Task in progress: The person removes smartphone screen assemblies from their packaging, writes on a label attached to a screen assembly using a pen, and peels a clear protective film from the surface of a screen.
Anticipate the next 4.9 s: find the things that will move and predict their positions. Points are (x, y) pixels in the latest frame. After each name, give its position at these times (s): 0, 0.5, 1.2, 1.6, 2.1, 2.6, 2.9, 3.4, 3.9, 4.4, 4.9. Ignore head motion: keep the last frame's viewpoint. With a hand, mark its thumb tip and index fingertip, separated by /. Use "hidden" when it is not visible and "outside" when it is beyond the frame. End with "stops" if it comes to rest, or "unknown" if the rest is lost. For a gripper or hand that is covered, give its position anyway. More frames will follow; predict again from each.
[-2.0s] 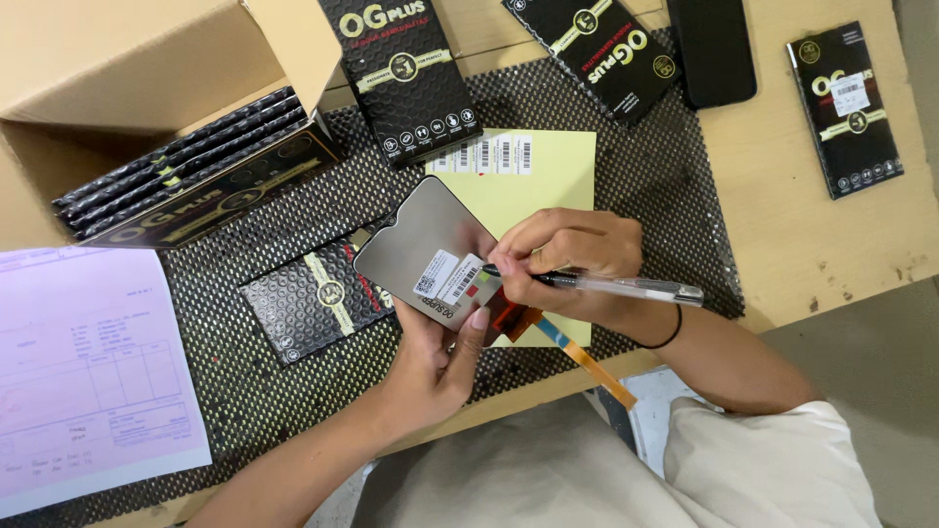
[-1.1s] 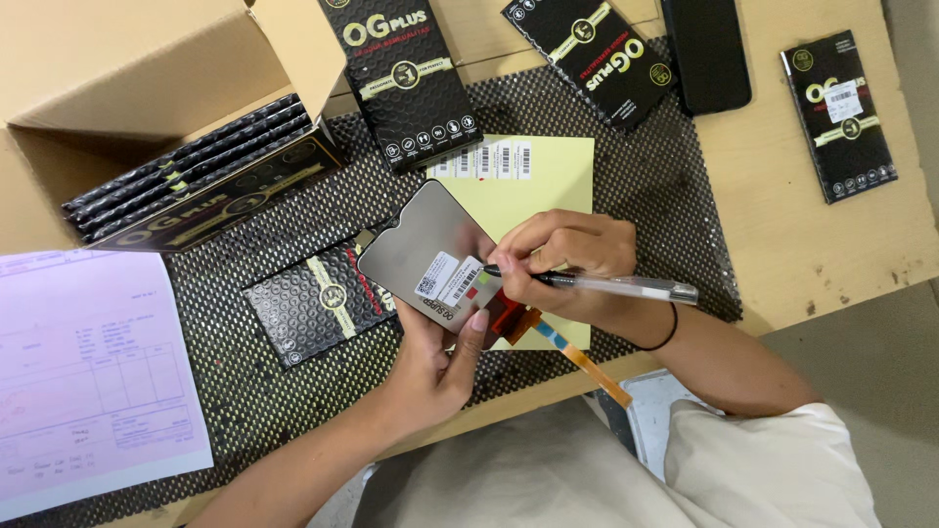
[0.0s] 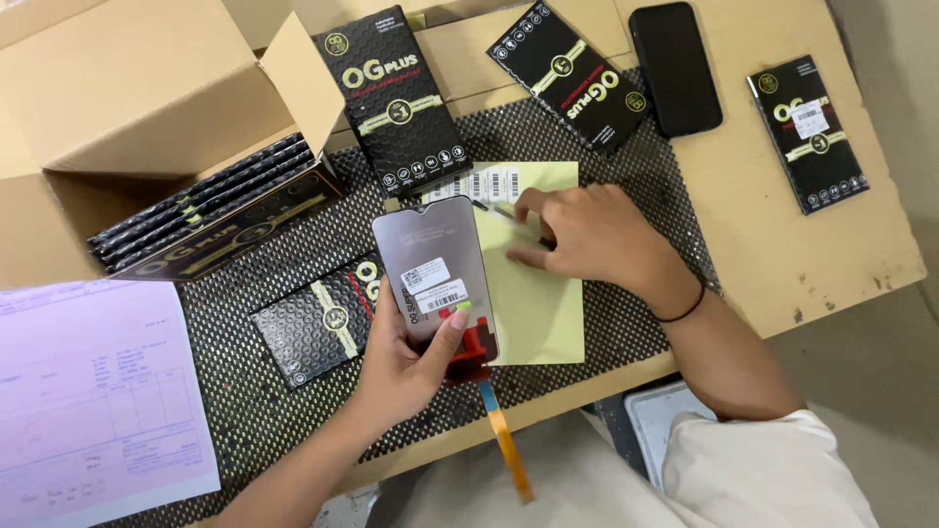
phone screen assembly with orange flex cable: (436, 285) (483, 269) (496, 169) hidden hidden hidden hidden hidden hidden hidden hidden
phone screen assembly with orange flex cable: hidden hidden hidden hidden hidden hidden hidden hidden hidden (566, 159) (470, 238)
black and clear pen: (514, 221) (525, 235) (540, 253) stops
black OG Plus bubble sleeve: (332, 317) (332, 317) (358, 282) (354, 284) (73, 233) (176, 202) hidden hidden hidden hidden hidden
black OG Plus bubble sleeve: (393, 100) (393, 100) (393, 100) (393, 100) (393, 100) (393, 100) (394, 99) (468, 220) (406, 284) (376, 277) (376, 279)
left hand: (468, 316)/(442, 265) (445, 305)/(426, 260) (436, 285)/(346, 213) (433, 294)/(371, 213) (71, 260)/(118, 228) (305, 150)/(294, 150) (386, 172)/(362, 175) (380, 248)/(385, 234) (448, 305)/(435, 243) (437, 304)/(395, 231) (433, 298)/(449, 258)
right hand: (518, 250)/(529, 217) (521, 228)/(499, 174) (554, 172)/(580, 114) (464, 262)/(442, 231) (502, 211)/(488, 193) (501, 215)/(488, 202) (498, 217)/(487, 208) (534, 185)/(540, 147) (486, 246)/(474, 227) (642, 103)/(613, 95) (538, 208)/(541, 113)

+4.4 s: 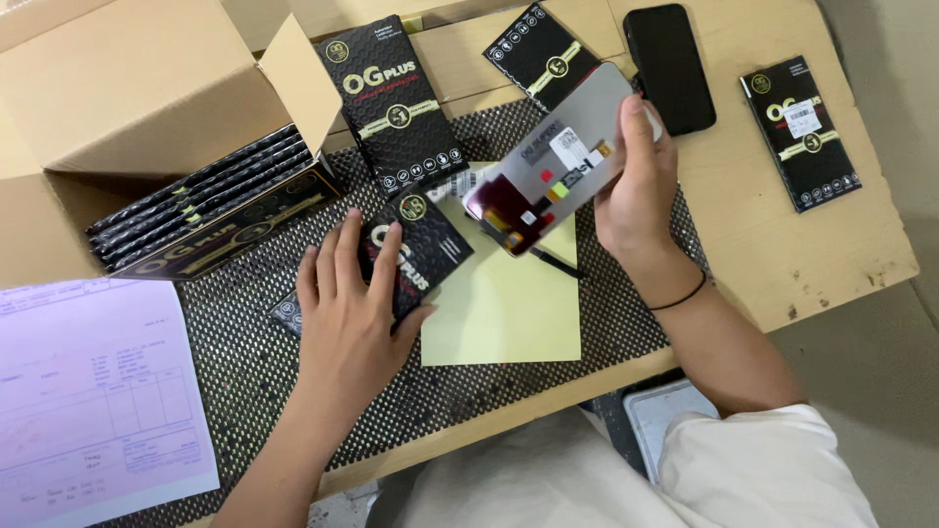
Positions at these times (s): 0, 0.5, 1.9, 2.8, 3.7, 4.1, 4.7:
phone screen assembly with orange flex cable: (560, 158) (466, 237) (460, 209) (457, 197) (518, 123) (514, 122) (510, 134)
left hand: (434, 302)/(393, 230) (430, 296)/(446, 257) (480, 336)/(468, 294) (470, 335)/(476, 322) (476, 329)/(468, 296) (484, 361)/(492, 346) (482, 382)/(489, 363)
right hand: (635, 103)/(607, 96) (533, 207)/(535, 113) (493, 292)/(473, 270) (482, 280)/(470, 275) (532, 184)/(518, 173) (533, 177)/(517, 166) (526, 186)/(515, 165)

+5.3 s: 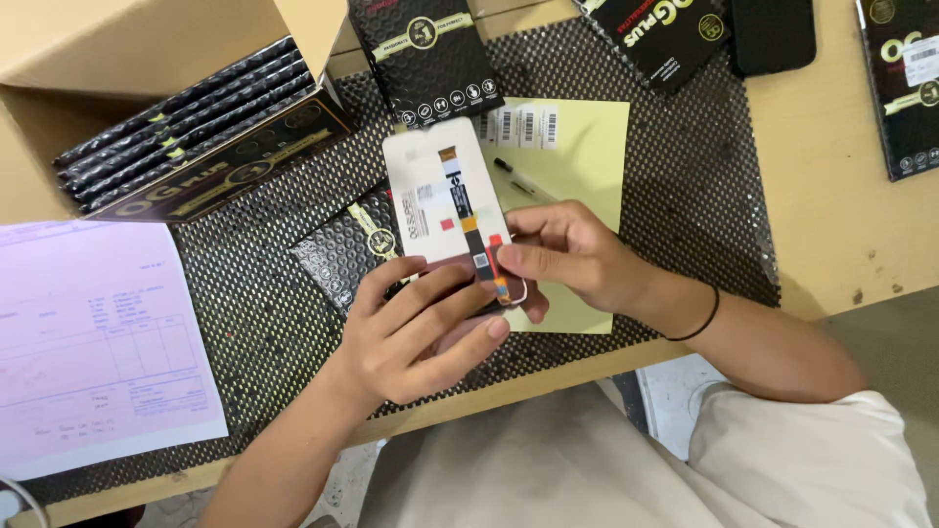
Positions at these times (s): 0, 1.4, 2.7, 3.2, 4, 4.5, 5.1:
phone screen assembly with orange flex cable: (452, 223) (460, 172) (447, 143) (445, 194) (489, 248) (482, 255) (454, 258)
clear printed protective film: hidden (461, 170) (500, 258) (467, 323) (497, 234) (486, 243) (455, 259)
left hand: (498, 325)/(499, 324) (408, 250)/(379, 231) (422, 283)/(393, 248) (398, 294)/(336, 172) (440, 263)/(444, 196) (391, 224)/(433, 207) (371, 215)/(406, 211)
right hand: (501, 258)/(481, 269) (566, 126)/(567, 120) (616, 240)/(640, 198) (586, 335)/(610, 306) (589, 146)/(616, 184) (603, 146)/(627, 187) (560, 232)/(597, 246)

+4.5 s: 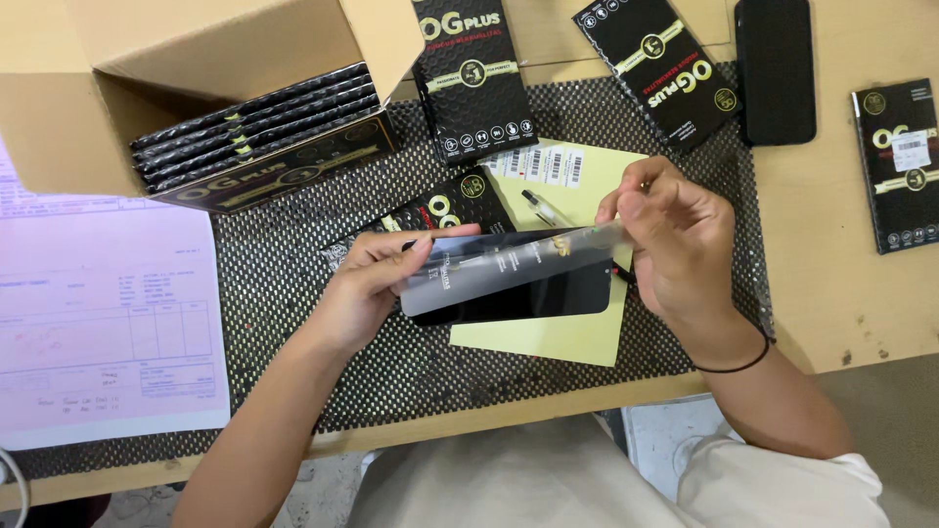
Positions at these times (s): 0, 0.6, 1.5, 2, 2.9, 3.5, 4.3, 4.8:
phone screen assembly with orange flex cable: (506, 277) (477, 279) (498, 194) (516, 197) (551, 271) (532, 206) (553, 197) (572, 192)
clear printed protective film: (509, 267) (481, 278) (498, 194) (516, 197) (551, 271) hidden hidden hidden
left hand: (428, 239)/(466, 228) (407, 229)/(438, 229) (410, 234)/(441, 188) (444, 261)/(466, 217) (437, 252)/(486, 239) (509, 312)/(514, 247) (520, 329)/(539, 332) (512, 318)/(545, 334)
right hand: (627, 192)/(645, 231) (583, 263)/(614, 280) (641, 163)/(654, 175) (492, 278)/(480, 269) (601, 265)/(598, 233) (527, 257)/(532, 256) (551, 241)/(542, 239) (565, 242)/(558, 240)

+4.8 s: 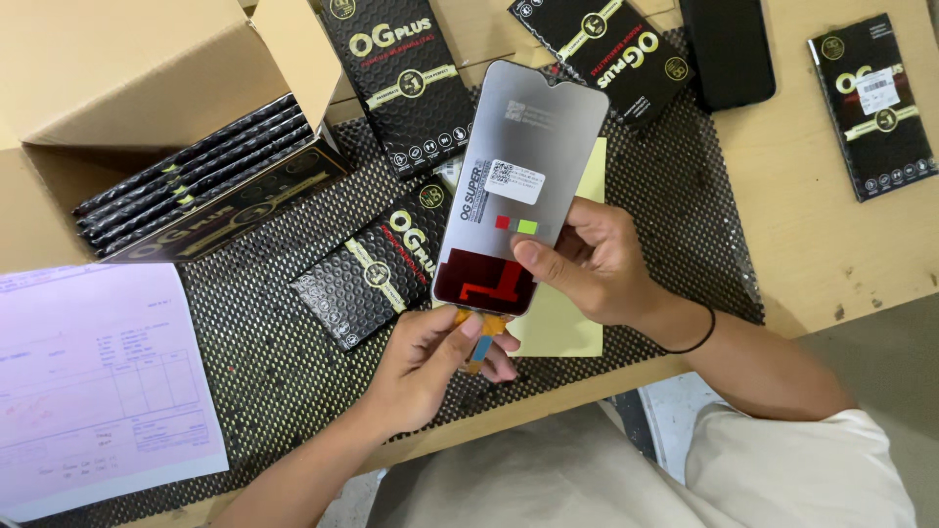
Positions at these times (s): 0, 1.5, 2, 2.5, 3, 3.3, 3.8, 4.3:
phone screen assembly with orange flex cable: (518, 191) (432, 250) (414, 245) (417, 245) (416, 244) (417, 243) (473, 268) (489, 270)
small white barcode sticker: (536, 162) (536, 162) (536, 162) (536, 162) (539, 162) (555, 157) (489, 251) (491, 256)
left hand: (476, 326)/(514, 337) (415, 289)/(424, 270) (397, 288)/(404, 264) (400, 286)/(407, 262) (402, 278)/(410, 252) (404, 280)/(412, 255) (450, 302)/(459, 286) (469, 316)/(468, 304)
right hand: (518, 242)/(513, 240) (498, 308)/(469, 273) (524, 163)/(530, 144) (530, 170)/(538, 149) (534, 169)/(534, 152) (553, 184)/(568, 165) (506, 245)/(506, 237) (505, 252)/(515, 231)

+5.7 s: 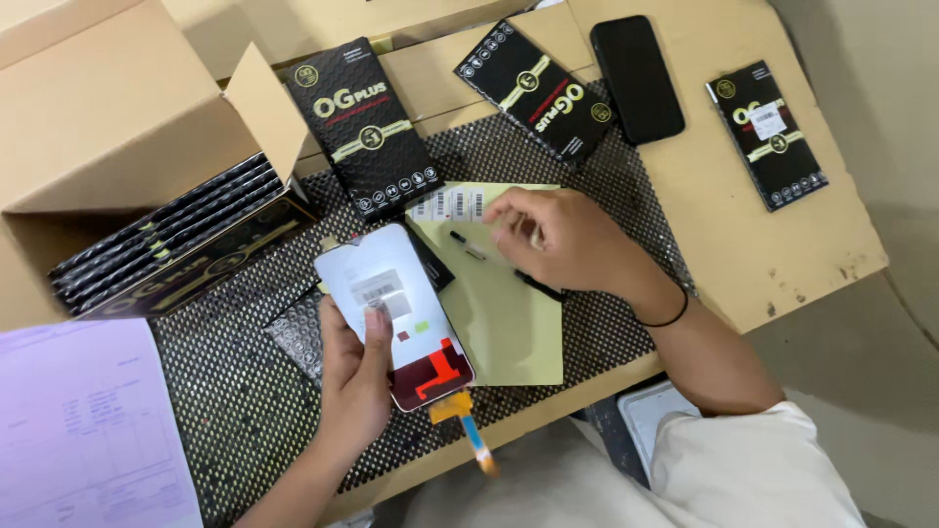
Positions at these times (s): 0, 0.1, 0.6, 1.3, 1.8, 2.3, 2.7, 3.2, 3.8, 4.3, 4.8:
phone screen assembly with orange flex cable: (393, 315) (387, 307) (409, 313) (440, 336) (437, 336) (431, 335) (434, 336) (435, 336) (404, 326) (444, 316) (516, 161)
black and clear pen: (505, 265) (505, 265) (548, 269) (523, 314) (524, 314) (523, 316) (527, 317) (533, 327) (475, 255) (490, 267) (506, 279)
black OG Plus bubble sleeve: (304, 327) (304, 327) (304, 327) (304, 327) (304, 327) (304, 327) (304, 327) (304, 327) (304, 327) (304, 327) (367, 316)
small white barcode sticker: (377, 285) (367, 288) (387, 300) (429, 331) (426, 331) (421, 331) (424, 333) (426, 332) (388, 298) (437, 288) (549, 129)
left hand: (373, 316)/(377, 295) (401, 327)/(360, 280) (431, 338)/(381, 286) (483, 365)/(450, 323) (475, 362)/(450, 331) (464, 361)/(447, 342) (465, 363)/(451, 340) (466, 367)/(442, 330) (416, 323)/(385, 290) (415, 323)/(398, 275) (440, 332)/(368, 248)
right hand: (496, 235)/(487, 227) (518, 285)/(534, 258) (503, 285)/(487, 289) (443, 311)/(476, 320) (443, 307)/(476, 318) (446, 307)/(485, 317) (450, 311)/(486, 320) (447, 312)/(481, 324) (481, 268)/(497, 238) (471, 266)/(441, 227) (587, 141)/(599, 98)

